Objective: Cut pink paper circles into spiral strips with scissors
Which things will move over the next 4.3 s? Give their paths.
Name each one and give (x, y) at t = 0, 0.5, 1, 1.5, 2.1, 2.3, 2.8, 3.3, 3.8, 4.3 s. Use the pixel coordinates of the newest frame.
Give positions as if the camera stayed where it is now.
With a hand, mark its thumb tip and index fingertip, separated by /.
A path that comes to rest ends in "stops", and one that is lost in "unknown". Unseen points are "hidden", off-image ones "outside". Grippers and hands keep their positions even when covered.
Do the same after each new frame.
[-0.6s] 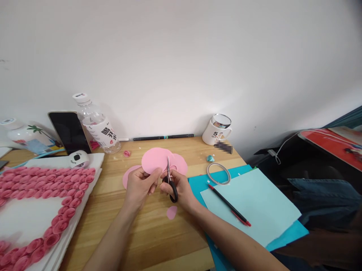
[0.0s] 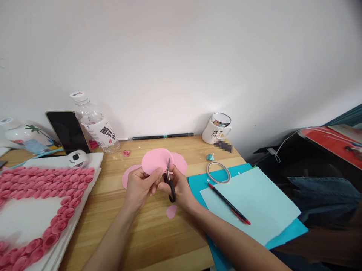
right hand: (157, 188)/(164, 176) (158, 186)/(164, 178) (156, 190)/(161, 181) (158, 188)/(164, 178) (158, 187)/(163, 178) (157, 189)/(163, 178) (155, 194)/(162, 183) (157, 192)/(163, 179) (157, 190)/(162, 181) (155, 192)/(161, 184)

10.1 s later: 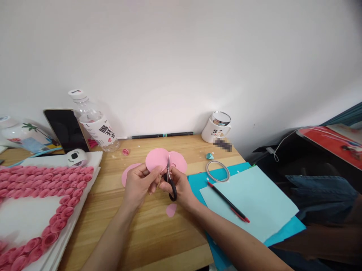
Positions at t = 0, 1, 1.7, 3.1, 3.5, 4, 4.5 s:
left hand: (164, 168)/(161, 174) (154, 162)/(151, 171) (162, 168)/(158, 178) (160, 165)/(154, 177) (161, 167)/(156, 177) (159, 166)/(155, 174) (161, 168)/(157, 177)
right hand: (160, 186)/(163, 178) (156, 188)/(162, 180) (157, 192)/(164, 178) (155, 193)/(161, 183) (157, 190)/(163, 178) (157, 189)/(161, 180) (154, 194)/(162, 181)

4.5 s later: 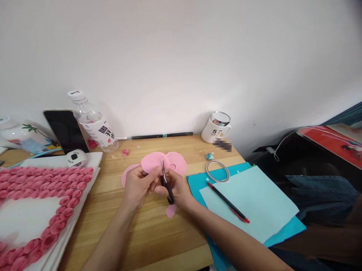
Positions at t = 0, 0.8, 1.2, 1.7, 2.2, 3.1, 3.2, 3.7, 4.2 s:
right hand: (153, 194)/(162, 182) (155, 192)/(162, 182) (154, 195)/(159, 184) (156, 193)/(163, 180) (156, 191)/(161, 183) (155, 191)/(158, 184) (155, 191)/(158, 184) (156, 189)/(161, 180) (157, 186)/(160, 179)

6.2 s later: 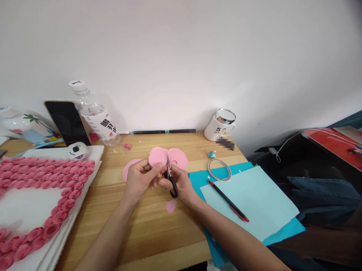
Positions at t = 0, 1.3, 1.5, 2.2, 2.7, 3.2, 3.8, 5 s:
left hand: (165, 165)/(161, 171) (165, 167)/(159, 173) (166, 166)/(159, 173) (161, 161)/(153, 173) (162, 163)/(159, 173) (163, 165)/(158, 171) (161, 162)/(155, 172) (163, 165)/(159, 173)

